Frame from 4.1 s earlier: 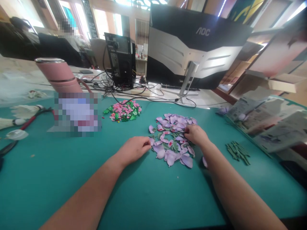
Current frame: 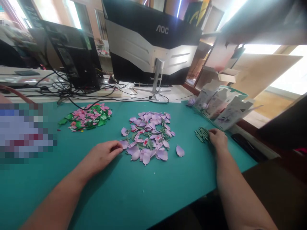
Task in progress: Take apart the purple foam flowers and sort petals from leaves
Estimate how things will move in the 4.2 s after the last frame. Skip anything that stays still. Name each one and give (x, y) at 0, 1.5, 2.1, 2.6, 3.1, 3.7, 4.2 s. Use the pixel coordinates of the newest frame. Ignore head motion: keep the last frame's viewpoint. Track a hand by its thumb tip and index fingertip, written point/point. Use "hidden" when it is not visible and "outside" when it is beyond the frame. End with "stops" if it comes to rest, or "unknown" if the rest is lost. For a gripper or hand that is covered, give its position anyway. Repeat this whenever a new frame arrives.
green plastic stem: hidden hidden (150, 133) (154, 123) (208, 131) hidden hidden
right hand: (210, 133)/(209, 131) (155, 133)/(153, 135) (153, 134)/(152, 136) (155, 127)/(156, 127) (210, 130)/(209, 130) (195, 128)/(193, 127) (149, 139)/(150, 142)

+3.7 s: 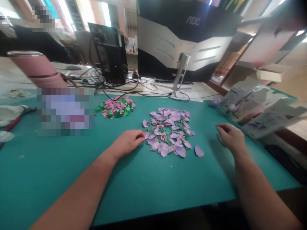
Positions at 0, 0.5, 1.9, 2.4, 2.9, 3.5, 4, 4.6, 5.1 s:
purple foam petal: (199, 151) (199, 151) (199, 151) (199, 151) (199, 151) (199, 151) (197, 150) (188, 143) (190, 157)
green plastic stem: hidden (166, 134) (229, 129) (232, 136) hidden hidden hidden hidden hidden
left hand: (144, 139)/(144, 141) (144, 139)/(145, 141) (145, 137)/(143, 139) (144, 136)/(143, 139) (148, 142)/(149, 140) (149, 144)/(150, 140) (149, 145)/(149, 132) (161, 164)/(168, 156) (163, 168)/(169, 153)
right hand: (218, 129)/(215, 128) (168, 133)/(168, 136) (232, 129)/(229, 127) (235, 135)/(232, 134) (178, 124)/(175, 122) (175, 125)/(170, 122) (196, 154)/(193, 144) (189, 147)/(184, 141) (190, 160)/(182, 153)

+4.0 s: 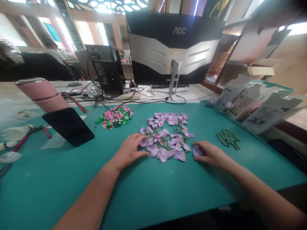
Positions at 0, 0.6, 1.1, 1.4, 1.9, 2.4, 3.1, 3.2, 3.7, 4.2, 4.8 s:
purple foam petal: (197, 152) (186, 146) (190, 160) (193, 162) (196, 160) (197, 161) stops
green plastic stem: hidden hidden hidden hidden hidden (168, 149) (226, 134) (224, 136) hidden hidden hidden
left hand: (148, 152)/(147, 139) (161, 170)/(167, 161) (163, 174)/(168, 159) (165, 175)/(170, 161) (165, 165)/(168, 159) (154, 151)/(157, 149) (154, 149)/(156, 147) (154, 151)/(155, 149) (153, 170)/(156, 167) (161, 173)/(163, 168) (161, 171)/(162, 168)
right hand: (195, 157)/(192, 147) (188, 150)/(182, 144) (189, 164)/(181, 157) (190, 169)/(183, 157) (189, 162)/(184, 157) (174, 151)/(174, 152) (228, 136)/(226, 135) (228, 137)/(226, 137) (195, 126)/(191, 125) (184, 126)/(184, 125) (179, 127)/(177, 127)

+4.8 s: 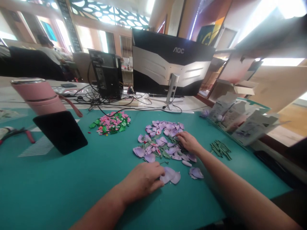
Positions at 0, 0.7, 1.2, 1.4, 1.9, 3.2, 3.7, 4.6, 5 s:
left hand: (162, 183)/(163, 179) (161, 180)/(160, 179) (160, 177)/(161, 175) (160, 177)/(161, 174) (160, 177)/(161, 175) (151, 160)/(152, 161) (146, 155)/(148, 155) (159, 182)/(158, 180) (170, 179)/(170, 179)
right hand: (178, 137)/(175, 137) (180, 122)/(177, 122) (180, 124)/(179, 125) (179, 126)/(178, 126) (169, 125)/(168, 126) (176, 140)/(174, 139) (175, 142)/(171, 139) (180, 159)/(174, 148) (178, 151)/(172, 144)

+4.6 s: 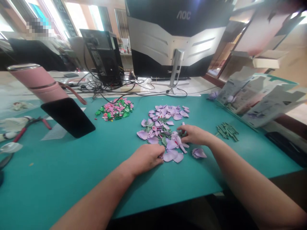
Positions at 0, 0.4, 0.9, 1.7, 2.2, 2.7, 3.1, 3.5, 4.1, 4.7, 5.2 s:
purple foam petal: (200, 153) (200, 153) (198, 153) (202, 153) (202, 153) (202, 153) (204, 150) (205, 146) (207, 134) (206, 136) (206, 136)
pile of purple petals and green leaves: (162, 130) (162, 130) (162, 130) (162, 130) (162, 130) (162, 130) (165, 129) (164, 126) (159, 129) (157, 134) (154, 143)
left hand: (161, 160)/(160, 159) (172, 158)/(171, 158) (180, 165)/(180, 159) (182, 161)/(183, 158) (186, 152)/(185, 152) (171, 139)/(169, 141) (167, 138)/(168, 138) (176, 130)/(177, 130) (170, 131)/(170, 130) (150, 128)/(148, 121) (152, 138)/(149, 129)
right hand: (182, 141)/(177, 131) (180, 133)/(174, 127) (196, 149)/(193, 144) (180, 133)/(177, 131) (177, 139)/(177, 136) (183, 134)/(181, 134) (177, 152)/(171, 140) (179, 151)/(175, 144) (183, 134)/(180, 130) (162, 123)/(160, 119) (153, 131)/(151, 127)

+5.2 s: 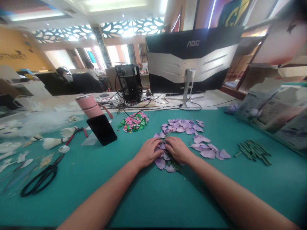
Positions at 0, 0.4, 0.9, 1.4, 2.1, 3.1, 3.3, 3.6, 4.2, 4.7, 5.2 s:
left hand: (164, 150)/(162, 141) (161, 131)/(162, 129) (161, 131)/(161, 130) (167, 134)/(164, 130) (163, 128)/(162, 128) (164, 129)/(164, 128) (163, 131)/(164, 125) (162, 131)/(162, 131) (158, 128)/(160, 124) (165, 127)/(167, 123) (168, 134)/(169, 134)
right hand: (166, 143)/(164, 140) (174, 134)/(171, 132) (172, 136)/(168, 135) (175, 133)/(172, 133) (173, 134)/(170, 133) (177, 130)/(173, 130) (173, 131)/(172, 132) (172, 128)/(175, 127) (178, 125)/(180, 127) (185, 135)/(182, 136) (187, 134)/(183, 135)

